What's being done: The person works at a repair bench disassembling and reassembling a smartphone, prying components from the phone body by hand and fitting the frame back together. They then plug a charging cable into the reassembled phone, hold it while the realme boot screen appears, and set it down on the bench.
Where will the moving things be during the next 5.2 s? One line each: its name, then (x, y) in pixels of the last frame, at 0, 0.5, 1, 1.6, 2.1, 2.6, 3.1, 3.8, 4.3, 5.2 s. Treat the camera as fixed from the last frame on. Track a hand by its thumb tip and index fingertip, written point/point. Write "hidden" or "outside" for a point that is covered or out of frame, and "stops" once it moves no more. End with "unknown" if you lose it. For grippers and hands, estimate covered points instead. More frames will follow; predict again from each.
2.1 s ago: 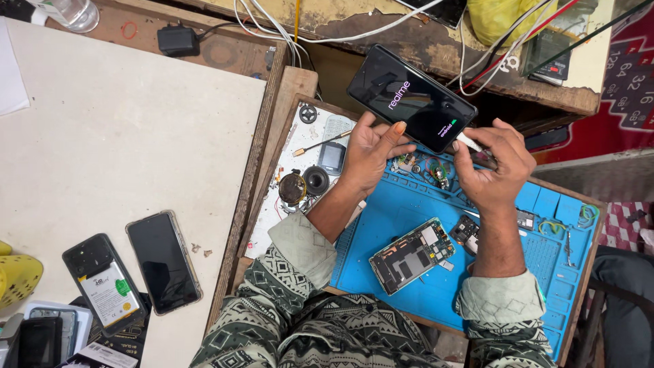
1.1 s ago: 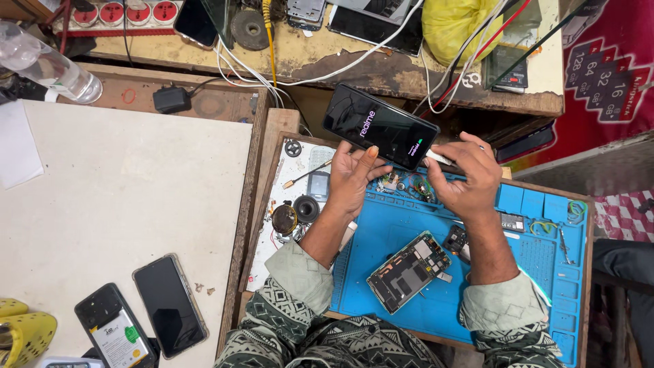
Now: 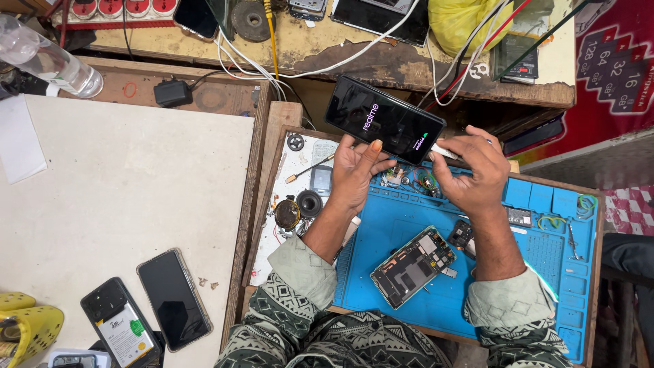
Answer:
black realme smartphone: (385, 120) (384, 120) (385, 120) (383, 121) (383, 122) (383, 123) (383, 122) (381, 126) (381, 127) (390, 133)
left hand: (378, 142)/(376, 129) (378, 142)/(376, 128) (378, 142)/(376, 129) (378, 141)/(375, 128) (378, 143)/(376, 131) (378, 146)/(373, 135) (377, 145)/(373, 132) (375, 146)/(363, 140) (373, 145)/(364, 138) (380, 150)/(372, 152)
right hand: (432, 151)/(440, 144) (432, 151)/(441, 143) (432, 151)/(440, 144) (432, 151)/(440, 145) (432, 151)/(441, 144) (433, 150)/(442, 144) (431, 148)/(440, 143) (422, 153)/(432, 146) (435, 148)/(461, 113) (436, 155)/(448, 145)

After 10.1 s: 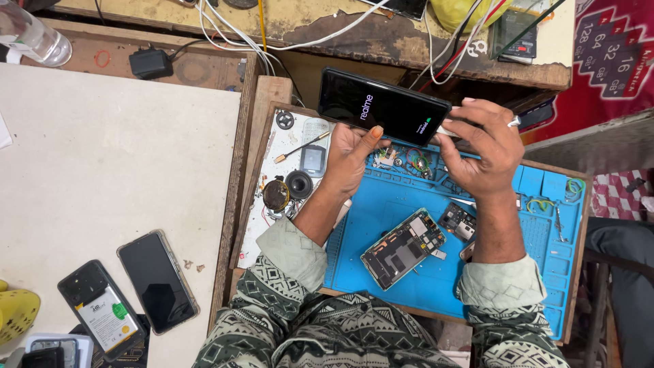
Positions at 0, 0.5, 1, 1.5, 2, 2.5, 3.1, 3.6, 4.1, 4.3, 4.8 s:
white charging cable: (446, 131) (447, 132) (448, 132) (448, 133) (448, 135) (448, 137) (450, 142) stops
right hand: (437, 132)/(447, 125) (439, 134)/(451, 125) (440, 132)/(451, 125) (439, 132)/(450, 125) (438, 134)/(449, 126) (437, 134)/(449, 129) (436, 137)/(451, 135) stops

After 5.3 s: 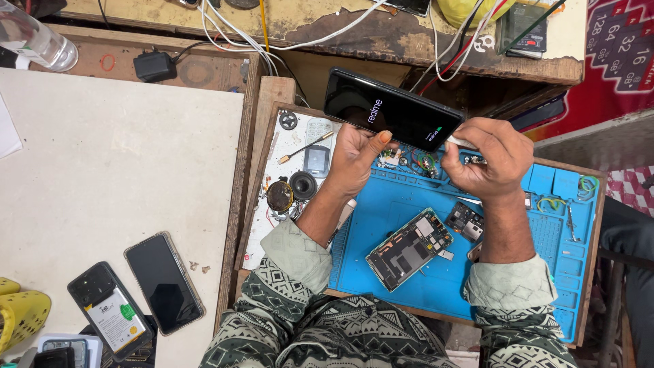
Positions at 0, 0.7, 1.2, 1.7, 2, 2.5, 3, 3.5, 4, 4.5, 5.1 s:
black realme smartphone: (392, 109) (393, 111) (393, 111) (393, 111) (394, 111) (392, 111) (390, 109) (394, 114) (378, 121) (361, 134) (364, 132)
white charging cable: (458, 142) (459, 142) (458, 143) (464, 142) (463, 142) (461, 142) (458, 143) (467, 154) (453, 158) (427, 166) (423, 163)
left hand: (385, 134)/(379, 122) (392, 138)/(381, 120) (390, 138)/(380, 122) (394, 138)/(386, 124) (394, 138)/(390, 125) (390, 134)/(387, 126) (375, 127)/(379, 126) (379, 130)/(382, 105) (344, 111)/(335, 91) (352, 114)/(326, 106) (357, 120)/(322, 103)
right hand: (445, 136)/(458, 135) (445, 136)/(458, 135) (445, 136)/(458, 134) (452, 137)/(464, 135) (453, 138)/(463, 136) (450, 136)/(462, 136) (444, 140)/(460, 135) (445, 141)/(463, 120) (429, 146)/(439, 132) (405, 156)/(415, 141) (406, 158)/(416, 142)

